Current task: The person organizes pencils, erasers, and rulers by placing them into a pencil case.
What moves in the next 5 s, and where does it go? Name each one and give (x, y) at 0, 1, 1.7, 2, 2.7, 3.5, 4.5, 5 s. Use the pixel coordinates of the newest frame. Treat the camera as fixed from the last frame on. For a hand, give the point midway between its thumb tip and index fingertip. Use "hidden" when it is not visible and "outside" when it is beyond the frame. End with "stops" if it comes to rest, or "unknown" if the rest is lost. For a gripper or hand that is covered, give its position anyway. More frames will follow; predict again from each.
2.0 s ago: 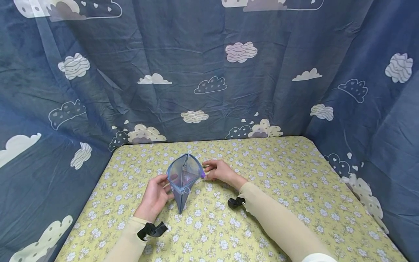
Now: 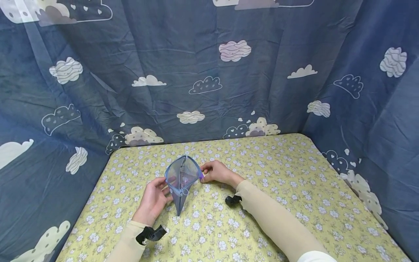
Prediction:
purple and white eraser: (201, 176) (202, 172) (204, 171) (205, 169) (208, 166) (204, 163) (193, 165) (186, 167)
right hand: (206, 175) (208, 172) (209, 169) (211, 169) (215, 165) (212, 163) (200, 165) (195, 166)

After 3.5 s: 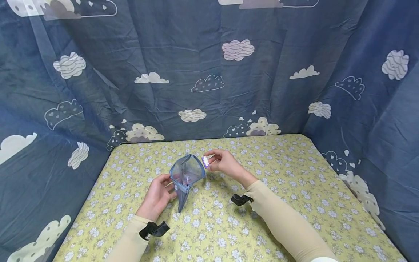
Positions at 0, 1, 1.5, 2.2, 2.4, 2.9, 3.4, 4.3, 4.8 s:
blue mesh pencil case: (185, 180) (185, 179) (182, 180) (181, 181) (181, 181) (182, 181) (187, 179) (198, 180) (199, 181)
purple and white eraser: (206, 162) (194, 163) (188, 165) (183, 167) (183, 168) (182, 178) (185, 178) hidden hidden
left hand: (177, 175) (176, 175) (176, 175) (175, 174) (175, 174) (177, 173) (180, 174) (199, 171) (206, 173)
right hand: (213, 161) (202, 162) (196, 164) (190, 167) (189, 166) (191, 165) (202, 160) (223, 158) (227, 159)

